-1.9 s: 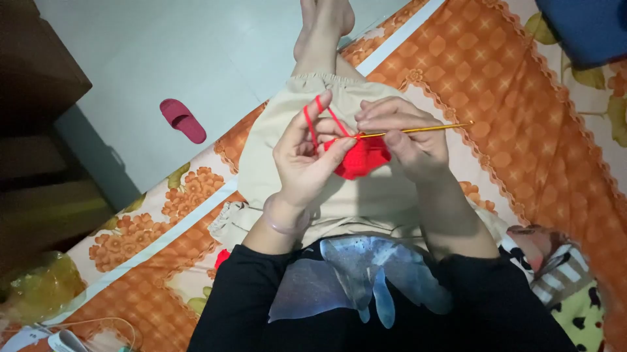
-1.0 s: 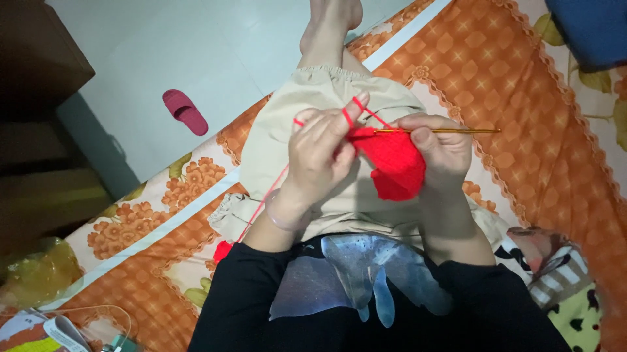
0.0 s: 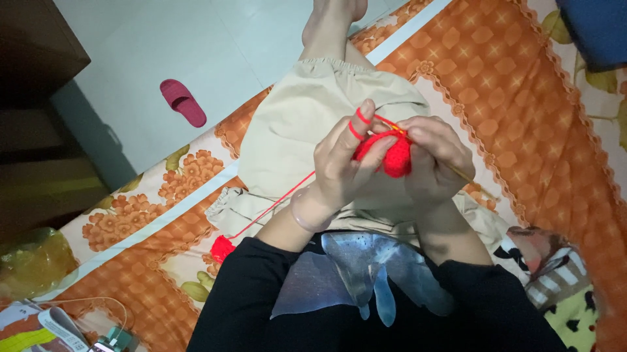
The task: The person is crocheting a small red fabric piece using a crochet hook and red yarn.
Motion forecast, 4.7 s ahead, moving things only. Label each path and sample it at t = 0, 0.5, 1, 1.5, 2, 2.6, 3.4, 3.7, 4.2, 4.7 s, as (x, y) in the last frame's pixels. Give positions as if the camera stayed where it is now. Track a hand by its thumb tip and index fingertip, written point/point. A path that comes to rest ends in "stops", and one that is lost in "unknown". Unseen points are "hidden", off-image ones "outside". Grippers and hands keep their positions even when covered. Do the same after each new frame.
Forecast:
gold crochet hook: (441, 160) (437, 121) (440, 146) (455, 142) (455, 143) (448, 156) (458, 163) (458, 155) (444, 138) (453, 123)
red crocheted fabric piece: (388, 154) (392, 152) (377, 155) (374, 159) (373, 167) (384, 156) (376, 166) (367, 173) (387, 158) (384, 157)
left hand: (393, 138)/(371, 102) (385, 130)/(351, 82) (383, 141)/(350, 74) (383, 143)/(356, 66) (375, 158)/(369, 84) (383, 144)/(363, 93) (377, 148)/(366, 87) (369, 162)/(383, 98) (379, 145)/(379, 97) (377, 139)/(372, 90)
right hand: (412, 143)/(408, 132) (436, 119)/(427, 104) (412, 145)/(398, 136) (430, 141)/(408, 139) (439, 146)/(419, 143) (429, 153)/(410, 145) (436, 156)/(417, 153) (444, 155)/(421, 154) (429, 138)/(416, 136) (441, 122)/(423, 127)

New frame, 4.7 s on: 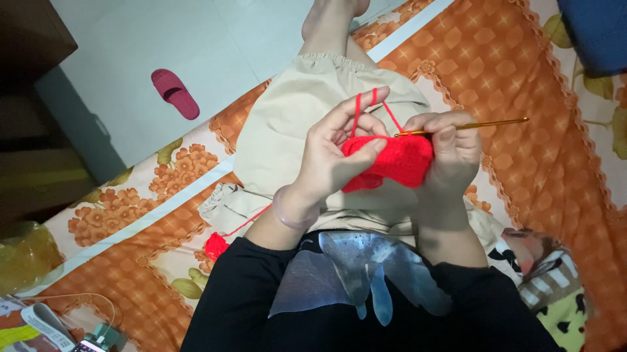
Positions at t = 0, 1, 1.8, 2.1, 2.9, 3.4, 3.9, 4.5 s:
gold crochet hook: (461, 127) (476, 125) (426, 167) (429, 161) (459, 167) (454, 146) (441, 143) (435, 162)
red crocheted fabric piece: (390, 160) (390, 160) (376, 152) (384, 158) (385, 155) (388, 157) (388, 157) (386, 133)
left hand: (384, 142)/(381, 91) (380, 143)/(376, 83) (386, 141)/(364, 85) (395, 139)/(363, 91) (379, 135)/(375, 91) (379, 130)/(382, 94) (392, 143)/(386, 99) (395, 125)/(389, 108)
right hand: (450, 127)/(430, 131) (438, 132)/(423, 137) (393, 140)/(394, 138) (403, 140)/(403, 129) (431, 156)/(406, 148) (436, 141)/(415, 143) (418, 139)/(409, 136) (400, 128)/(400, 128)

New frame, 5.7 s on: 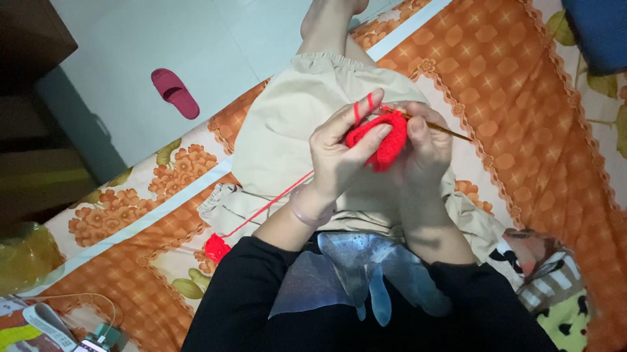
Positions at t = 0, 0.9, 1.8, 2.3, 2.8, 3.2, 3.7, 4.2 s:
gold crochet hook: (429, 124) (454, 160) (446, 138) (449, 130) (452, 129) (452, 130) (454, 124) (454, 123)
red crocheted fabric piece: (382, 140) (379, 159) (378, 155) (388, 161) (394, 159) (392, 161) (396, 158) (390, 160)
left hand: (387, 128)/(373, 95) (381, 142)/(380, 107) (383, 144)/(389, 121) (374, 155)/(387, 139) (388, 164)/(386, 108) (354, 153)/(366, 142) (393, 148)/(382, 89) (377, 145)/(376, 93)
right hand: (413, 122)/(412, 105) (409, 138)/(404, 148) (426, 137)/(419, 143) (422, 127)/(415, 130) (426, 129)/(416, 132) (425, 130)/(413, 133) (437, 122)/(423, 125) (427, 125)/(415, 132)

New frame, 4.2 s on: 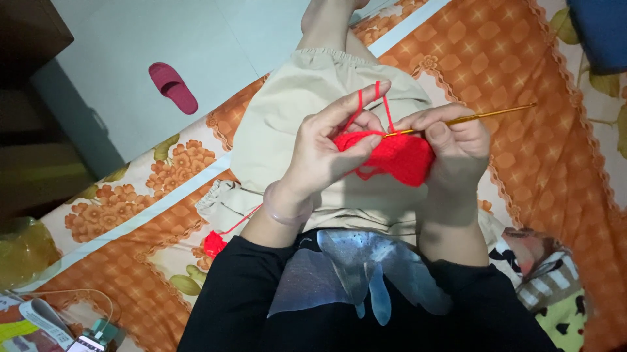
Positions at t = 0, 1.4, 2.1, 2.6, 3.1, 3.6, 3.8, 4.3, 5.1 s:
gold crochet hook: (459, 119) (484, 163) (468, 148) (462, 149) (437, 199) (437, 184) (450, 194) (442, 175) (439, 154)
red crocheted fabric piece: (394, 156) (392, 178) (393, 180) (387, 179) (382, 172) (389, 176) (381, 178) (380, 178) (394, 166)
left hand: (381, 141)/(381, 87) (374, 154)/(388, 114) (373, 162)/(371, 115) (368, 159)/(364, 118) (381, 161)/(362, 117) (391, 154)/(371, 105) (378, 157)/(365, 106) (367, 151)/(364, 114) (391, 159)/(391, 151)
right hand: (432, 121)/(419, 128) (435, 154)/(417, 152) (436, 151)/(424, 149) (426, 152)/(418, 147) (398, 174)/(390, 162) (415, 173)/(409, 154) (418, 180)/(407, 166) (422, 171)/(407, 164) (425, 142)/(421, 130)

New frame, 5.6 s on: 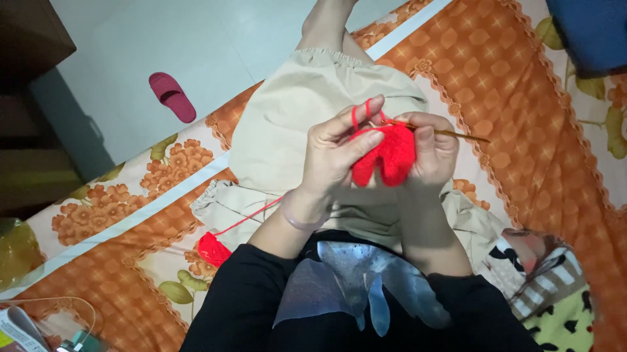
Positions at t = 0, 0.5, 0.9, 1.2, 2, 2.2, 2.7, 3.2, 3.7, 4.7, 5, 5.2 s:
gold crochet hook: (437, 131) (447, 151) (458, 159) (458, 156) (461, 165) (458, 163) (462, 168) (458, 175) (460, 177) (446, 127) (442, 120) (454, 138)
red crocheted fabric piece: (386, 154) (382, 161) (379, 166) (372, 174) (381, 168) (387, 170) (373, 169) (375, 166) (376, 169) (364, 169) (366, 169) (367, 163)
left hand: (387, 136)/(377, 101) (383, 143)/(376, 99) (380, 155)/(381, 112) (372, 157)/(386, 119) (392, 154)/(388, 119) (390, 151)/(387, 113) (375, 157)/(388, 123) (378, 150)/(384, 117) (383, 153)/(386, 118) (377, 157)/(389, 132) (374, 156)/(387, 129) (374, 149)/(384, 120)
right hand: (427, 127)/(415, 123) (416, 145)/(408, 141) (423, 148)/(412, 148) (427, 151)/(412, 150) (427, 158)/(415, 153) (424, 155)/(413, 151) (430, 162)/(415, 160) (416, 160)/(408, 161) (420, 158)/(411, 162) (427, 131)/(415, 139) (426, 125)/(414, 136) (432, 137)/(417, 143)

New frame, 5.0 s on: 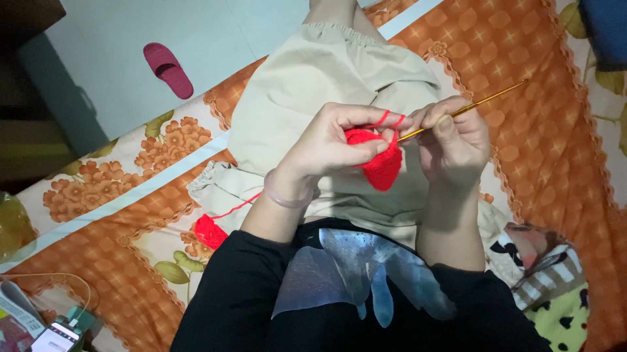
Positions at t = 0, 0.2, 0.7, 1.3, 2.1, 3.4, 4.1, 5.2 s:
gold crochet hook: (462, 110) (476, 131) (455, 145) (465, 129) (458, 129) (459, 131) (445, 113) (478, 161)
red crocheted fabric piece: (378, 160) (380, 155) (389, 150) (403, 155) (409, 156) (402, 151) (400, 136) (378, 163)
left hand: (388, 147)/(404, 119) (389, 139)/(401, 108) (400, 138)/(408, 103) (386, 132)/(393, 125) (386, 130)/(371, 131) (410, 130)/(396, 77) (402, 120)/(386, 75) (389, 141)/(397, 87)
right hand: (445, 115)/(430, 126) (452, 130)/(434, 134) (428, 140)/(416, 133) (457, 124)/(438, 128) (458, 127)/(442, 128) (443, 124)/(429, 121) (444, 112)/(440, 89) (445, 152)/(425, 146)

